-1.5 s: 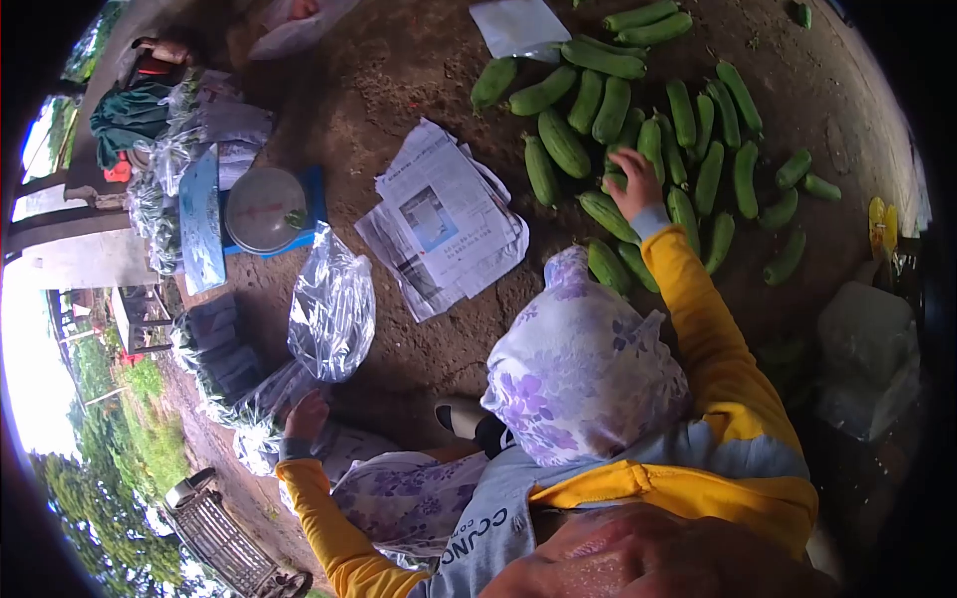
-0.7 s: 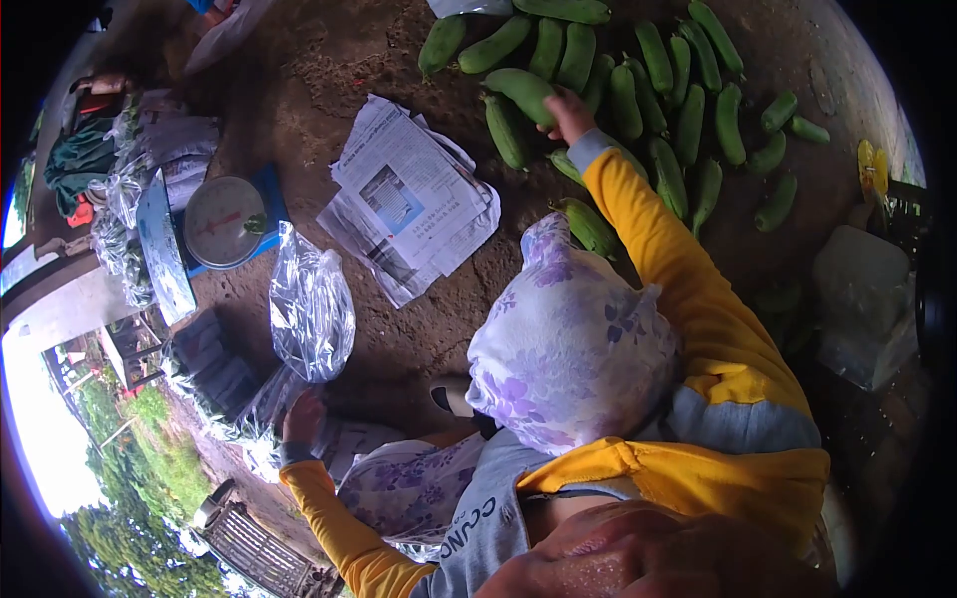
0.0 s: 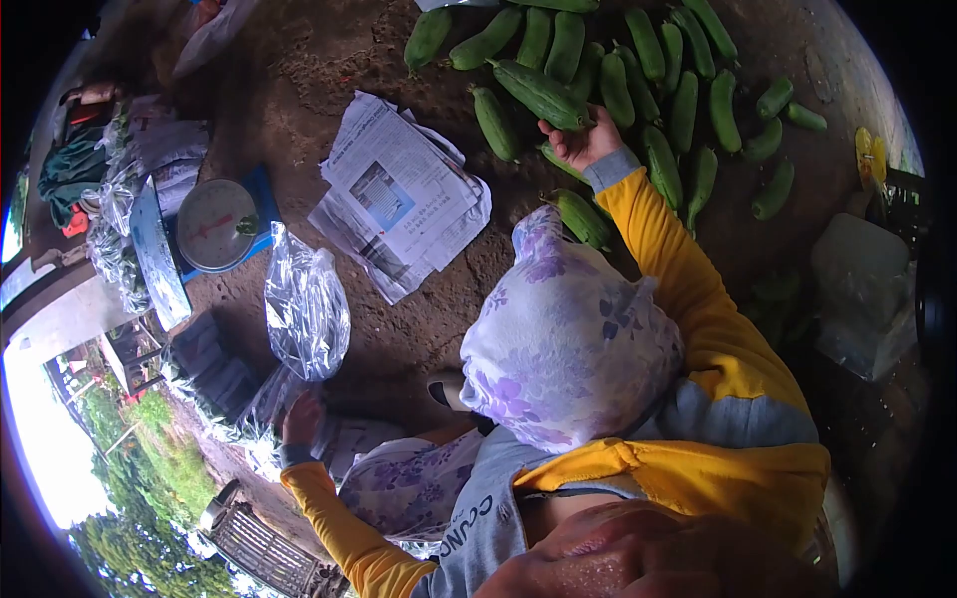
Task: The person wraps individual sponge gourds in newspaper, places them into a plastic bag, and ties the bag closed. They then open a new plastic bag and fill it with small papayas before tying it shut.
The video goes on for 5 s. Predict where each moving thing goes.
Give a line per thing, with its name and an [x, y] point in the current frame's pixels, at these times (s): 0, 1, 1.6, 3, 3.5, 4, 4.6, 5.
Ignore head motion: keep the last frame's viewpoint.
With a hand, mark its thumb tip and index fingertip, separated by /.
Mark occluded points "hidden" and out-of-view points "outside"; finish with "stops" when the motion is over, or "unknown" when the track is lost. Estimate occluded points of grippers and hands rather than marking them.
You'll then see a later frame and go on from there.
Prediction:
thick green sponge gourd: [540, 94] [522, 109] stops
tapered green sponge gourd: [701, 184] [701, 184] [701, 184] [701, 184] [735, 204] [775, 264] [772, 274] [772, 274]
pale green sponge gourd: [584, 163] [584, 163] [584, 163] [584, 163] [584, 163] [584, 163] [609, 180] [735, 276]
right hand: [585, 103]/[550, 107] [503, 74]/[493, 50] [418, 29]/[409, 22] [705, 177]/[727, 172] [748, 197]/[728, 185] [750, 230]/[762, 218] [636, 192]/[635, 194] [738, 306]/[726, 306]

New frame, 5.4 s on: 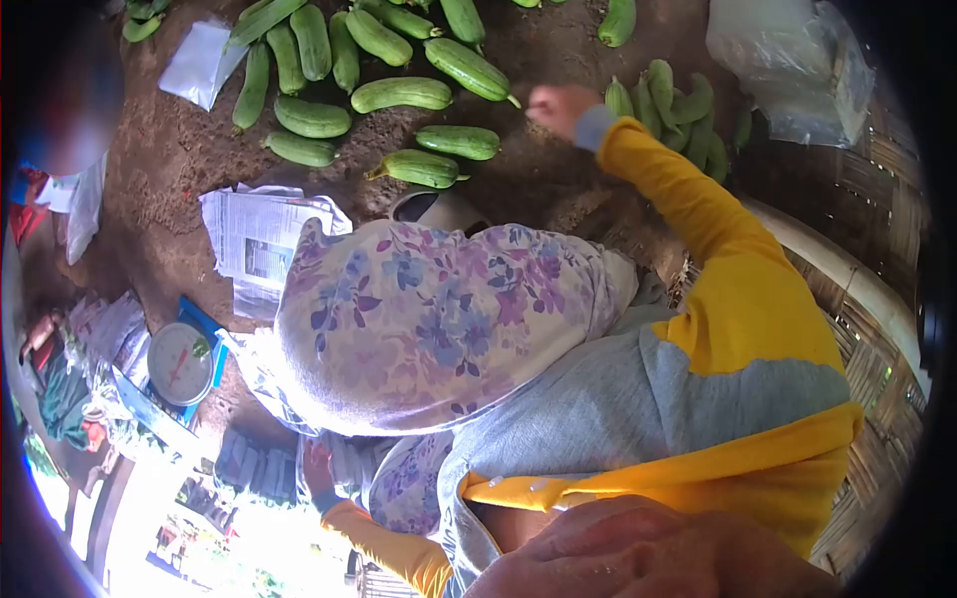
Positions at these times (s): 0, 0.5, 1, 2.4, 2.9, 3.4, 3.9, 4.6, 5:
stubby green sponge gourd: [419, 167] [401, 191] [633, 94] hidden hidden hidden hidden hidden hidden
long green sponge gourd: [266, 18] [266, 18] [266, 18] [266, 18] [268, 20] [278, 40] [265, 25] [263, 263] [269, 244]
left hand: [324, 453]/[310, 441] [332, 462]/[317, 449] [319, 448]/[307, 434] [325, 445]/[312, 435] [322, 444]/[311, 434] [325, 446]/[312, 436] [314, 374]/[297, 358] [316, 290]/[287, 278] [307, 287]/[290, 277]
right hand: [534, 118]/[545, 114] [406, 194]/[378, 176] [615, 92]/[618, 72] [297, 24]/[280, 2] [303, 14]/outside [305, 42]/[289, 12] [262, 13]/[262, 8] [269, 262]/[260, 264] [321, 255]/[318, 250]

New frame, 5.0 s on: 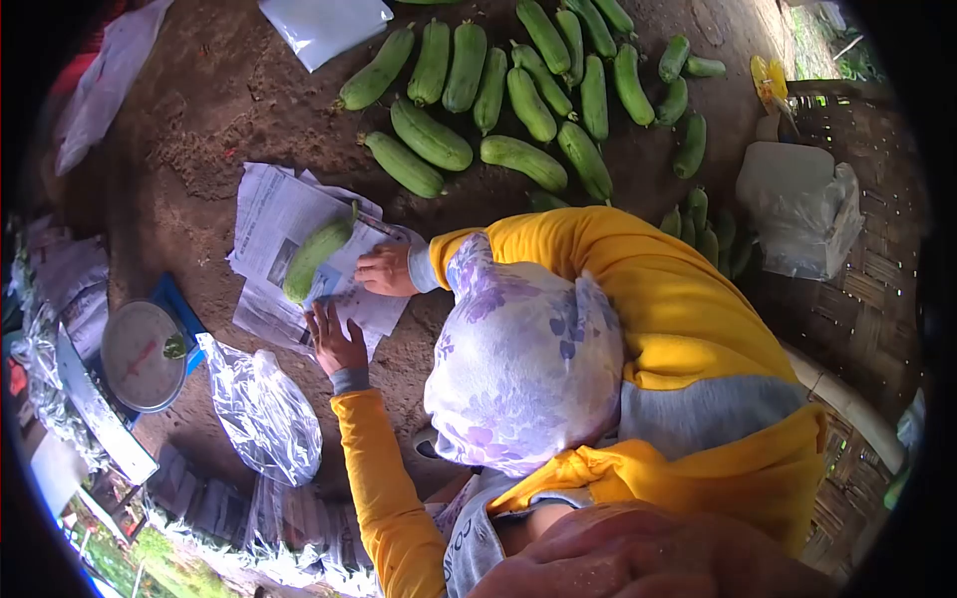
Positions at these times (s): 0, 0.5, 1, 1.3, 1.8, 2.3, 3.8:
long green sponge gourd: [317, 256] [317, 256] [317, 256] [317, 256] [311, 262] [343, 280] [344, 315]
newspaper sheet: [309, 251] [309, 251] [309, 251] [309, 251] [301, 254] [310, 269] [335, 310]
left hand: [348, 321]/[330, 303] [360, 323]/[338, 305] [363, 321]/[341, 300] [357, 318]/[341, 305] [351, 315]/[346, 312] [344, 324]/[342, 321] [313, 316]/[326, 292]
right hand: [381, 291]/[378, 285] [376, 283]/[373, 276] [372, 281]/[368, 274] [368, 279]/[369, 275] [345, 278]/[322, 266] [359, 273]/[335, 257] [347, 315]/[332, 291]

